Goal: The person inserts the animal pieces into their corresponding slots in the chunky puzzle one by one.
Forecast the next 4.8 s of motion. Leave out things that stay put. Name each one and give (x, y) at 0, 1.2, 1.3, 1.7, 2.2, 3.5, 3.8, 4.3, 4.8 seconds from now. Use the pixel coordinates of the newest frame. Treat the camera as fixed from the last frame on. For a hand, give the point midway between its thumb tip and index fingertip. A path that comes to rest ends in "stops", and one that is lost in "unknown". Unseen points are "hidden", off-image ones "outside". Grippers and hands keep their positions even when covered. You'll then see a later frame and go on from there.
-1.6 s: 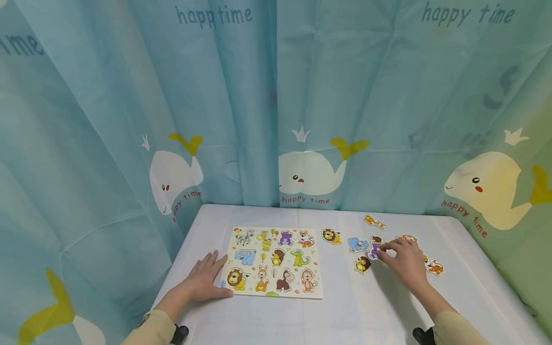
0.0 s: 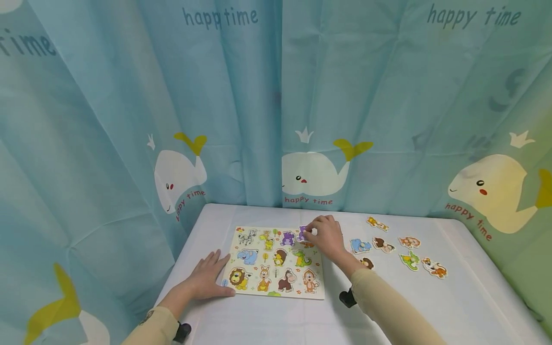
purple hippo puzzle piece: (304, 234) (288, 238) stops
right hand: (305, 234) (291, 239) stops

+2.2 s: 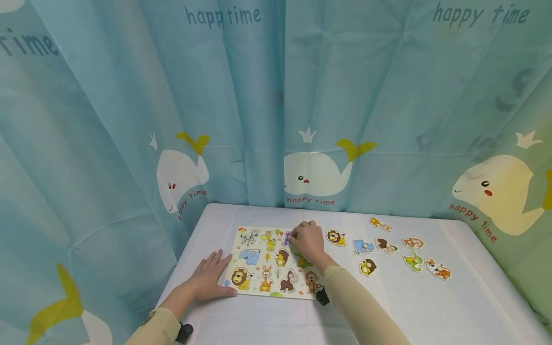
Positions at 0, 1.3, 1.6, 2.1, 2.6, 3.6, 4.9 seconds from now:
right hand: (291, 240) (290, 239) (291, 240) (290, 239) (291, 239) (307, 236) (364, 238)

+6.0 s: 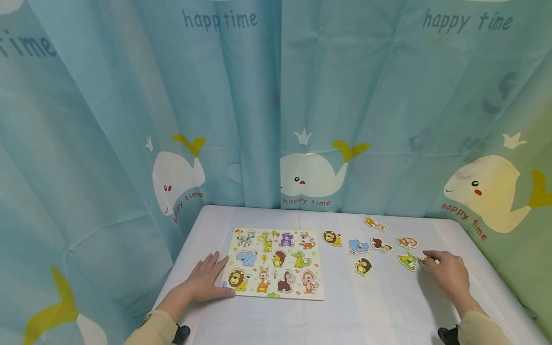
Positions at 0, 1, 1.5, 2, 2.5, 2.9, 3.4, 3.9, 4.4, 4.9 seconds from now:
orange fox puzzle piece: (427, 265) (430, 267) (430, 266) (429, 266) (430, 264) (430, 264) (423, 257) (395, 245) (372, 238) (352, 237)
right hand: (430, 256) (438, 267) (437, 267) (436, 267) (438, 268) (437, 266) (427, 259) (398, 249) (375, 241) (352, 239)

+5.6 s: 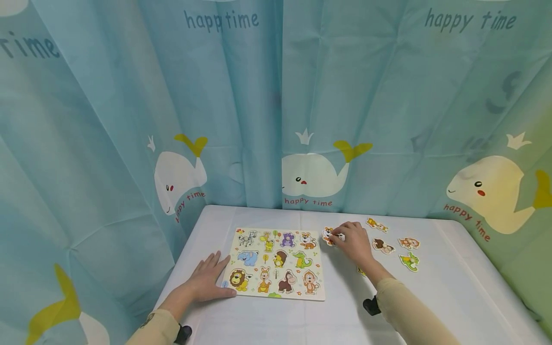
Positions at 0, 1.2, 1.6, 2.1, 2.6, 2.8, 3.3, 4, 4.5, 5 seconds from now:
orange fox puzzle piece: (331, 237) (310, 240) stops
right hand: (331, 238) (312, 242) (309, 242) (308, 243) (307, 243) (307, 243) (307, 243) (307, 243) (307, 244) (316, 237)

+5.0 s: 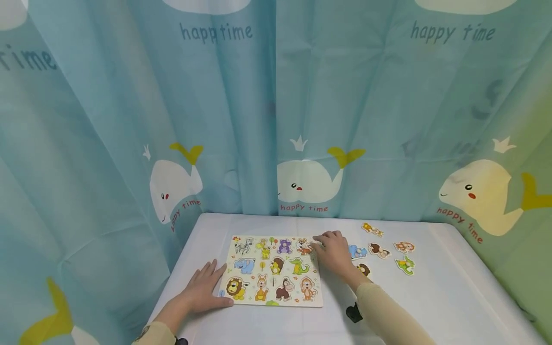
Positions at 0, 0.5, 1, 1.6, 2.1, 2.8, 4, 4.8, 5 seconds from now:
right hand: (313, 243) (352, 232) (363, 250) (361, 255) (360, 254) (360, 255) (356, 248) stops

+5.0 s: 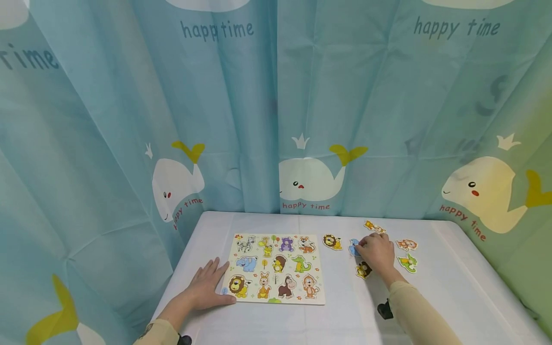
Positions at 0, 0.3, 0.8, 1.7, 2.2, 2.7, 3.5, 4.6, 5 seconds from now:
blue elephant puzzle piece: (355, 247) (355, 245) (355, 248) (354, 247) (354, 247) (347, 238) (291, 245) (253, 260) (247, 263)
right hand: (359, 249) (360, 247) (359, 249) (359, 249) (359, 249) (349, 239) (296, 247) (254, 260) (249, 262)

